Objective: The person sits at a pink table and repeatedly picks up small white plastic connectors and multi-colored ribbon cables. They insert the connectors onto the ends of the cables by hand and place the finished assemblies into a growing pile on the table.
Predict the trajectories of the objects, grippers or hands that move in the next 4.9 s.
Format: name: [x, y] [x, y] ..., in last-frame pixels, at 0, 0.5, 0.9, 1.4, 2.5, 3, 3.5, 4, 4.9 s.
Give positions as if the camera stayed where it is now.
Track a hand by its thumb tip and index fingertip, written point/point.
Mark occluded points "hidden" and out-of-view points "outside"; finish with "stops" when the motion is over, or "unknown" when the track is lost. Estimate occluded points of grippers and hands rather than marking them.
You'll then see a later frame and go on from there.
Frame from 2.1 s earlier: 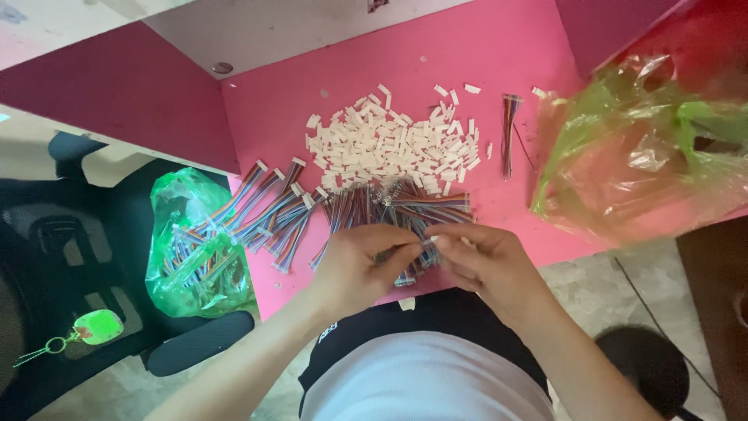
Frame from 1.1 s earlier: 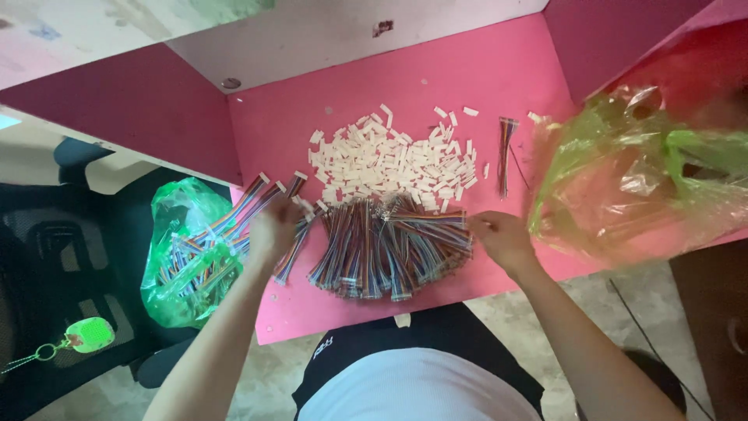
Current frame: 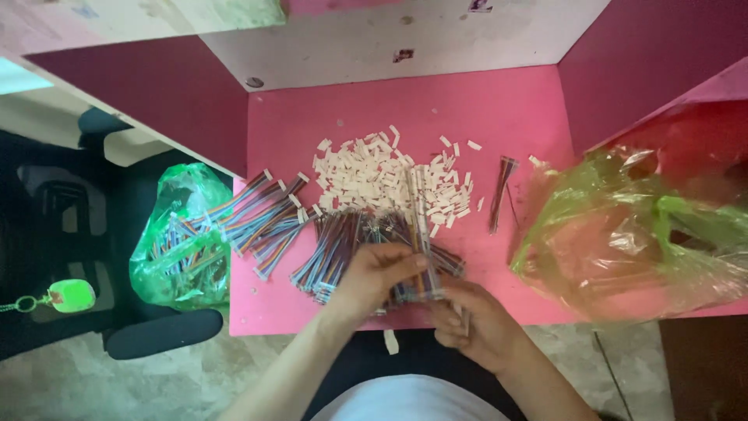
multi-colored ribbon cable: [421, 232] [400, 228] [368, 254] [347, 306] [327, 290] [319, 303] [319, 299] stops
small white plastic connector: hidden hidden hidden hidden [410, 254] [401, 276] [403, 285] [404, 285] [398, 281]
left hand: [423, 262]/[424, 275] [405, 271]/[420, 270] [354, 205]/[376, 209] [387, 270]/[397, 276] [369, 261]/[381, 267] [370, 296]/[374, 306] [369, 293]/[374, 304] [374, 293]/[375, 304] [375, 291]/[377, 301]
right hand: [445, 285]/[433, 293] [414, 292]/[421, 306] [389, 310]/[402, 326] [414, 239]/[415, 278] [414, 261]/[400, 238] [412, 282]/[400, 272] [418, 287]/[403, 273] [419, 290]/[403, 273] [407, 289]/[399, 274]

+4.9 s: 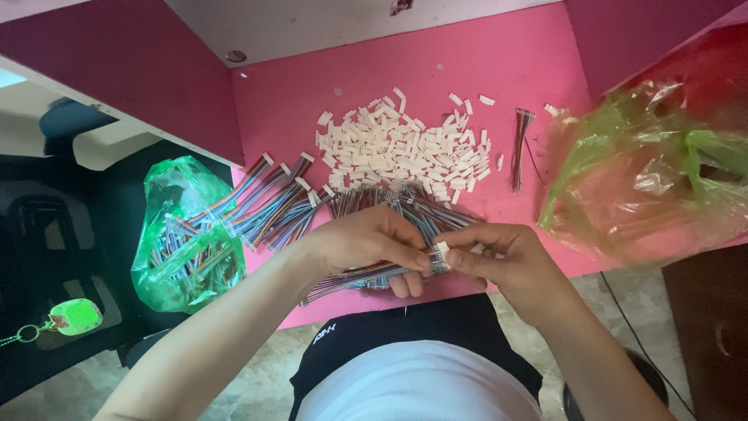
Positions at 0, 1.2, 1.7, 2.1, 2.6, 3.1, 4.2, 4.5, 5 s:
multi-colored ribbon cable: [368, 276] [378, 279] [297, 239] hidden hidden hidden hidden hidden hidden
multi-colored ribbon cable: hidden hidden [451, 222] [450, 215] [455, 222] [445, 191] [407, 274] [408, 283] [406, 283]
left hand: [425, 263]/[425, 273] [422, 270]/[414, 286] [336, 207]/[341, 199] [350, 192]/[345, 176] [422, 243]/[426, 241] [434, 222]/[439, 232] [433, 225]/[441, 229] [445, 242]/[452, 247] [440, 240]/[450, 243]
right hand: [454, 256]/[441, 243] [437, 267]/[431, 258] [487, 220]/[482, 225] [481, 231]/[489, 230] [492, 235]/[492, 249] [442, 256]/[424, 265] [477, 223]/[459, 254] [457, 215]/[444, 229] [460, 219]/[441, 224]

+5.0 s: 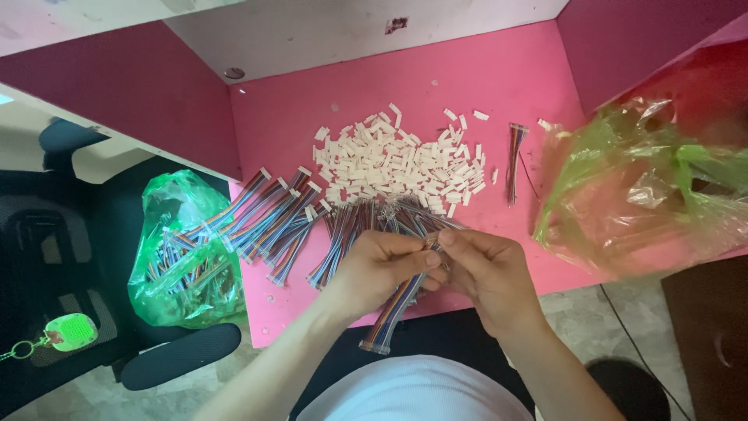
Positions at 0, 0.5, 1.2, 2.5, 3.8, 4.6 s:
multi-colored ribbon cable: [400, 299] [390, 298] [392, 307] [370, 298] [368, 296] [366, 304]
left hand: [433, 258]/[443, 260] [429, 255]/[435, 263] [427, 283]/[438, 289] [426, 289]/[426, 299] stops
right hand: [452, 236]/[434, 240] [445, 238]/[434, 239] [458, 266]/[437, 260] [460, 280]/[443, 267] [454, 279]/[438, 268] [440, 278]/[435, 269]

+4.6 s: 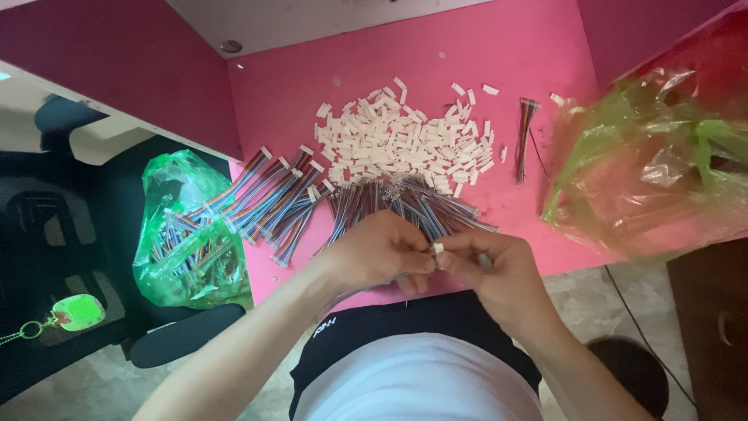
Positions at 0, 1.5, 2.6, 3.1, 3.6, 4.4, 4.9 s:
multi-colored ribbon cable: [368, 284] [272, 195] hidden hidden hidden hidden hidden
multi-colored ribbon cable: hidden [453, 212] [447, 233] [435, 187] [415, 202] [404, 281] [392, 278]
left hand: [431, 264]/[426, 273] [293, 176]/[283, 160] [451, 241]/[454, 252] [444, 223]/[453, 218] [415, 183]/[428, 191] [442, 240]/[450, 242] [425, 235]/[434, 242]
right hand: [444, 258]/[438, 248] [475, 236]/[487, 220] [465, 255]/[469, 262] [453, 248]/[452, 262] [430, 268]/[418, 278] [462, 214]/[444, 223] [464, 215]/[443, 206]

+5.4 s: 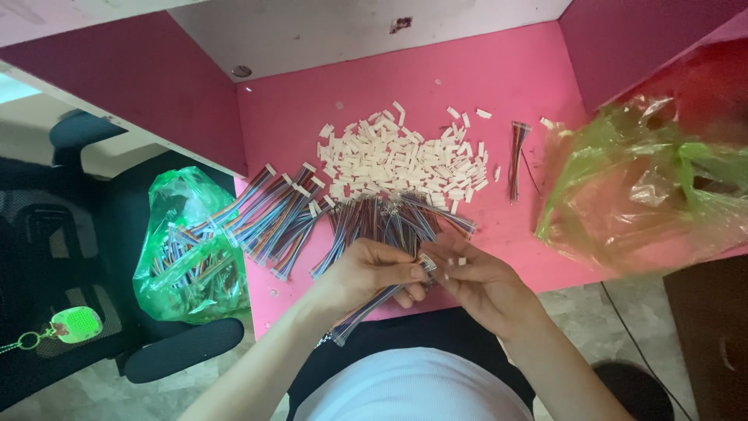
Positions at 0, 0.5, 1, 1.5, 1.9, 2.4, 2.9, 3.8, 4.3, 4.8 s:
multi-colored ribbon cable: [376, 302] [373, 310] [371, 298] [368, 297] [368, 297] [368, 299] [369, 303] [386, 276] [394, 264] [388, 269]
small white plastic connector: [460, 261] [433, 262] [438, 275] [439, 274] [440, 273] [437, 262] [434, 268] [437, 254] [438, 250] [431, 259]
left hand: [419, 269]/[426, 277] [423, 288]/[425, 296] [422, 284]/[423, 293] [425, 284]/[423, 293] [428, 285]/[424, 293] [430, 281]/[426, 291] [427, 279]/[420, 294] [423, 255]/[422, 264] [424, 269]/[416, 283] [422, 269]/[422, 283]
right hand: [455, 265]/[441, 237] [449, 267]/[430, 258] [457, 272]/[441, 270] [455, 270]/[441, 268] [453, 275]/[442, 270] [443, 272]/[439, 264] [440, 276]/[436, 270] [450, 263]/[441, 255] [446, 258]/[441, 252] [443, 266]/[434, 262]

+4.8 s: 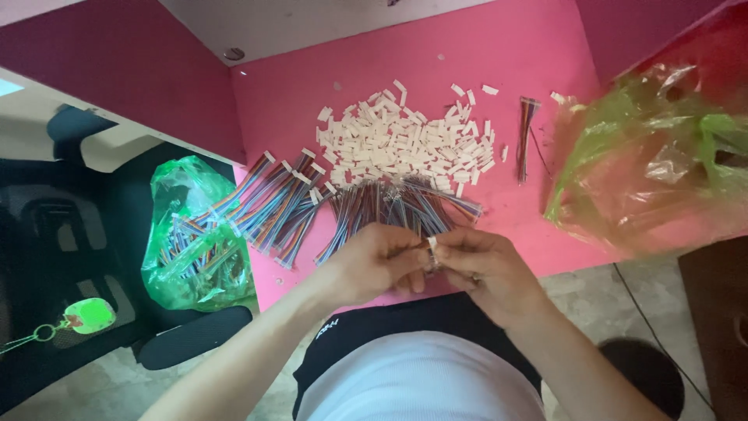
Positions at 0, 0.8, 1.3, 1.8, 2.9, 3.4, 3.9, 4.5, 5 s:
multi-colored ribbon cable: [442, 196] [450, 192] [424, 179] [401, 216] [405, 289] [403, 291] [393, 276] [378, 286] [383, 284]
left hand: [422, 255]/[422, 270] [360, 208]/[360, 199] [432, 227]/[447, 225] [385, 158]/[404, 165] [440, 245]/[447, 250] [439, 249]/[448, 251] [430, 229]/[438, 241] [429, 244]/[438, 247] [430, 244]/[439, 251]
right hand: [444, 251]/[436, 247] [478, 221]/[481, 222] [443, 242]/[433, 247] [428, 277]/[440, 289] [461, 209]/[447, 235] [462, 210]/[453, 235] [463, 205]/[433, 222] [449, 230]/[432, 229] [465, 218]/[438, 200]

